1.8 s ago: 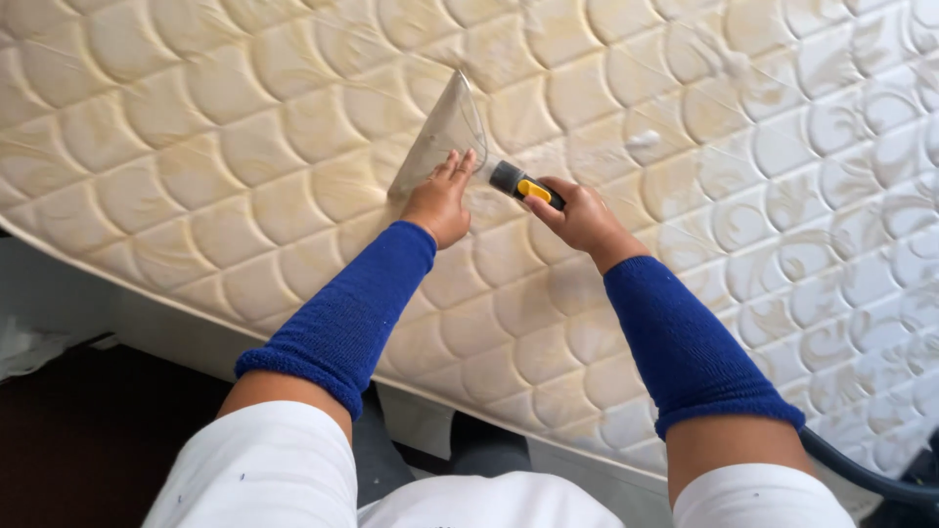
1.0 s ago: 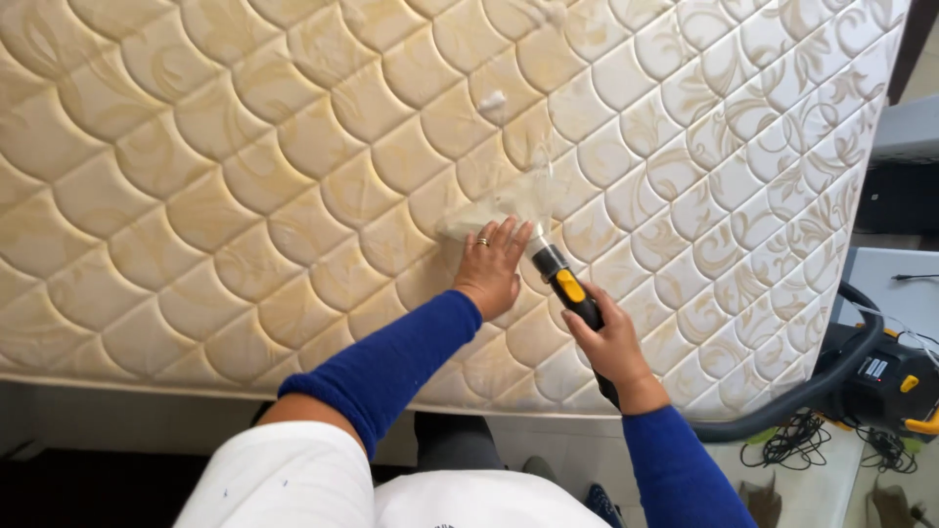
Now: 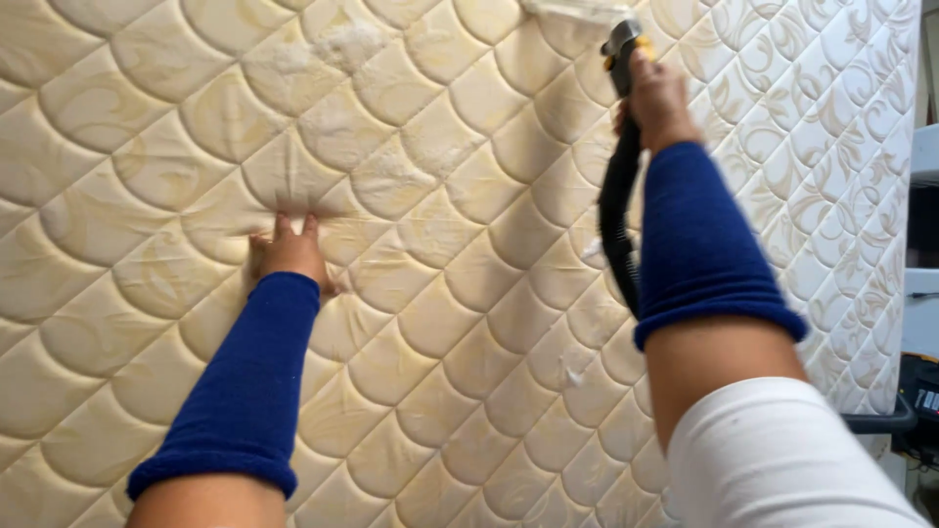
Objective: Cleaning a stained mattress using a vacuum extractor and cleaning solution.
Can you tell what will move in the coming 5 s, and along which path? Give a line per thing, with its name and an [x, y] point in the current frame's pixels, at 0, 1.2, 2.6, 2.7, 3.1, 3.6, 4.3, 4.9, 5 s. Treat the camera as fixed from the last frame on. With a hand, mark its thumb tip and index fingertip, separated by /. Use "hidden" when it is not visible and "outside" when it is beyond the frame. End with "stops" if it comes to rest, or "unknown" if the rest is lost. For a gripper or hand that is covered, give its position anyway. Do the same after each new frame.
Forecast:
black vacuum hose wand with clear nozzle: [627, 56] [620, 409] [651, 366] [643, 415] outside outside [457, 289] [478, 505] outside
left hand: [336, 273]/[310, 206] [639, 421]/[634, 365] [661, 348]/[651, 323] [652, 396]/[642, 369] outside/[641, 487] [353, 262]/[308, 177] [462, 268]/[460, 225] [485, 492]/[480, 449] outside/[491, 509]
right hand: [634, 47]/[627, 66] [607, 423]/[609, 414] [645, 369]/[646, 366] [635, 420]/[637, 407] outside/[628, 526] outside/[469, 14] [440, 284]/[446, 291] [458, 509]/[465, 494] outside

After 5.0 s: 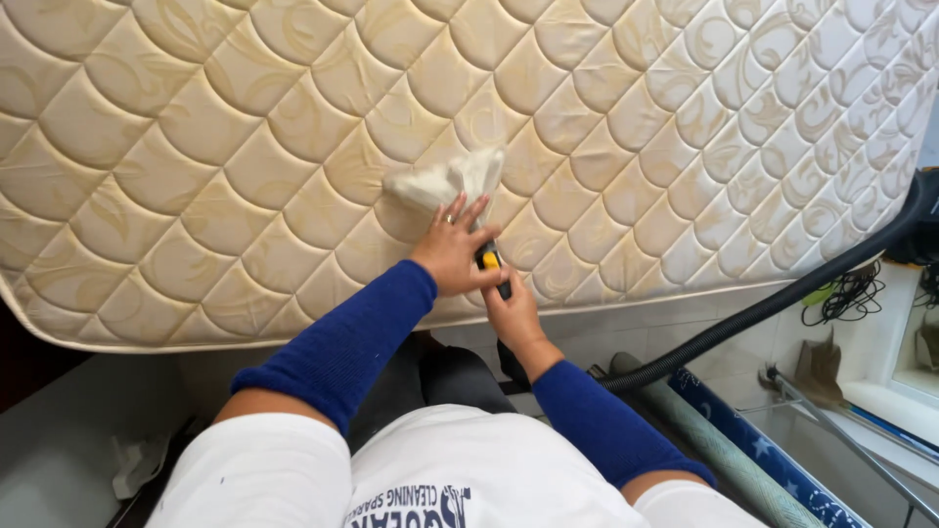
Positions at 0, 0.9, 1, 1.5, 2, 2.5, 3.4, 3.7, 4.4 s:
black vacuum hose wand with clear nozzle: [490, 261] outside outside outside [297, 26] [345, 100] outside outside [78, 7]
left hand: [496, 271]/[498, 232] [204, 5]/outside [172, 69]/outside [175, 120]/[146, 41] [164, 127]/[134, 55] [128, 163]/[73, 80] [117, 141]/[102, 85] [109, 146]/[82, 76] outside
right hand: [483, 276]/[489, 272] outside outside outside [304, 83]/[305, 135] [348, 155]/[348, 184] outside outside [145, 87]/[177, 123]

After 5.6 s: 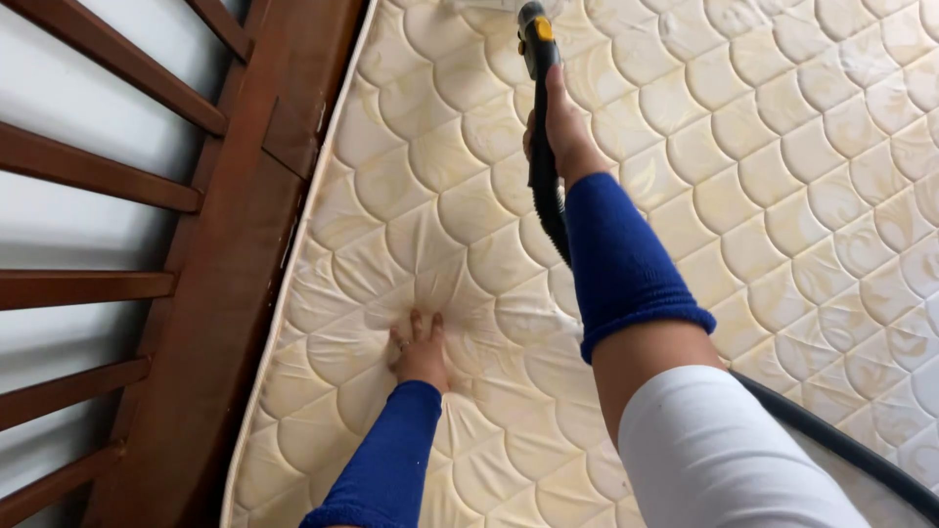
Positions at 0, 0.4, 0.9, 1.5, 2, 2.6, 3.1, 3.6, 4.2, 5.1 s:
black vacuum hose wand with clear nozzle: [538, 35] [541, 175] [562, 368] outside outside [683, 407] outside outside outside outside
left hand: [446, 388]/[440, 318] [442, 375]/[440, 316] [512, 394]/[543, 335] outside outside [671, 380]/[675, 382] outside outside outside outside
right hand: [561, 69]/[537, 122] [559, 218]/[532, 258] [575, 417]/[556, 447] outside outside [692, 463]/[691, 463] outside outside outside outside

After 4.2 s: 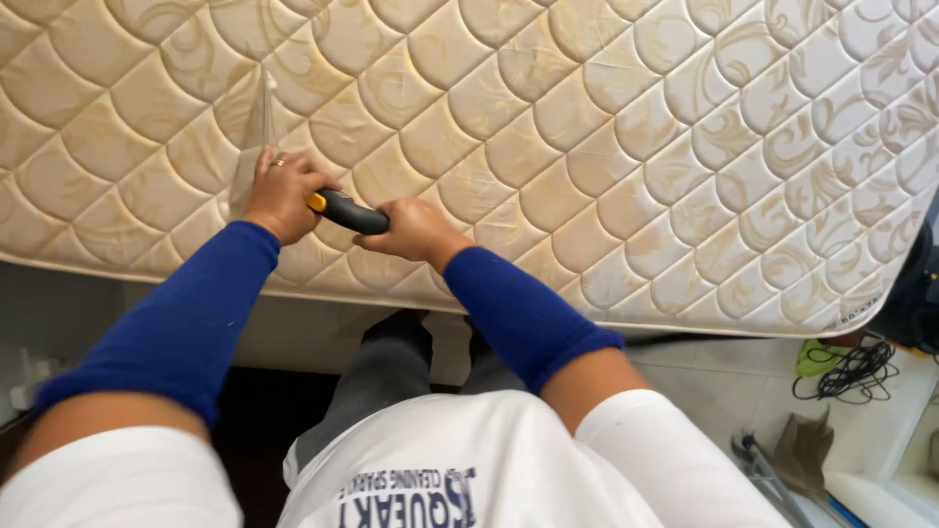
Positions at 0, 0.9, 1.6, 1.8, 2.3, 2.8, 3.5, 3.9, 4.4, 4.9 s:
black vacuum hose wand with clear nozzle: [323, 204] [647, 297] [359, 243] [143, 227] [163, 223] [379, 266] [618, 309] [688, 312] [824, 308] outside
left hand: [331, 207]/[348, 194] [632, 287]/[637, 286] [343, 243]/[357, 235] [136, 228]/[154, 219] [158, 228]/[170, 218] [361, 275]/[383, 258] [595, 315]/[621, 295] [662, 318]/[691, 302] [800, 313]/[829, 301] [854, 264]/[908, 227]
right hand: [373, 244]/[395, 233] [656, 330]/[665, 327] [390, 288]/[412, 278] [193, 267]/[223, 250] [204, 258]/[229, 245] [411, 297]/[426, 285] [648, 339]/[650, 324] [720, 340]/[716, 323] [845, 337]/[841, 324] outside/[937, 289]

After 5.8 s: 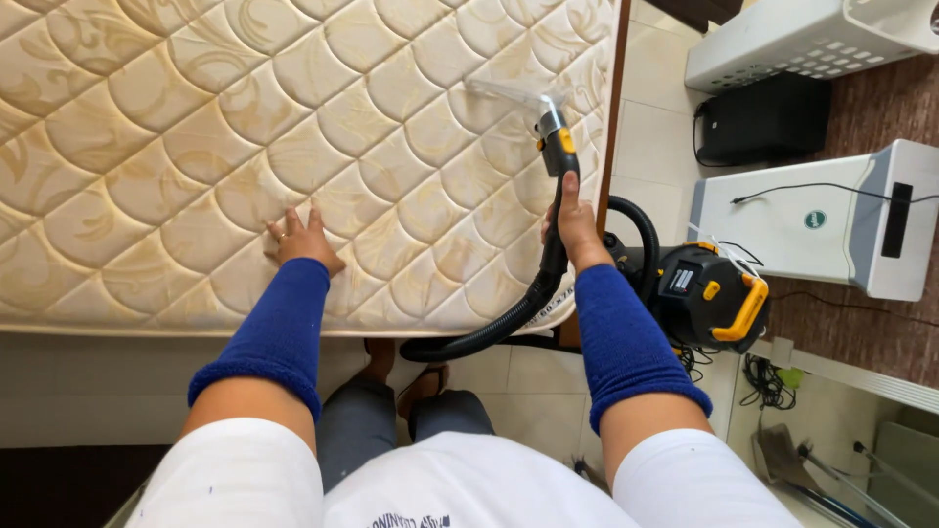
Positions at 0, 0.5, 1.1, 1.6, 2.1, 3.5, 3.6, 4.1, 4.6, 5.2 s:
black vacuum hose wand with clear nozzle: [559, 145] [560, 284] [674, 192] outside outside [668, 40] outside outside outside outside
left hand: [345, 269]/[319, 204] [472, 300]/[467, 239] [460, 263]/[466, 212] [400, 240]/[404, 190] [405, 236]/[410, 189] [378, 238]/[333, 162] [379, 240]/[338, 165] [368, 200]/[343, 163] [546, 14]/[533, 1] outside
right hand: [575, 171]/[553, 215] [568, 321]/[552, 347] [697, 235]/[645, 262] outside [667, 19]/[631, 70] [704, 81]/[652, 132] outside/[666, 59] outside outside outside

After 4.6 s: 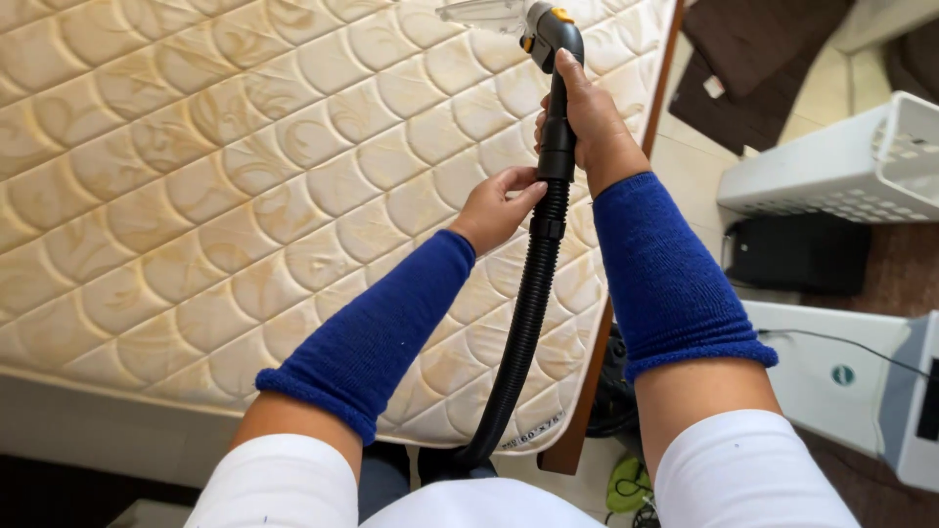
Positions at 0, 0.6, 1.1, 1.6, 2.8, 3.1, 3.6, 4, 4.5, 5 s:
black vacuum hose wand with clear nozzle: [553, 35] outside [375, 21] [395, 32] [417, 159] [312, 148] [423, 128] [310, 128] [289, 153] outside
left hand: [542, 186]/[536, 168] [474, 28]/outside [377, 75]/outside [409, 63]/outside [382, 226]/[418, 177] [329, 201]/[343, 200] [414, 196]/[431, 187] [317, 179]/[340, 163] [342, 204]/[281, 132] [370, 30]/outside
right hand: [564, 48]/[550, 98] [447, 49]/[436, 88] [343, 74]/[339, 107] [344, 105]/[356, 113] [382, 250]/[391, 251] [317, 241]/[331, 226] [384, 214]/[402, 210] [308, 221]/[331, 220] [284, 245]/[303, 220] [348, 37]/[338, 50]

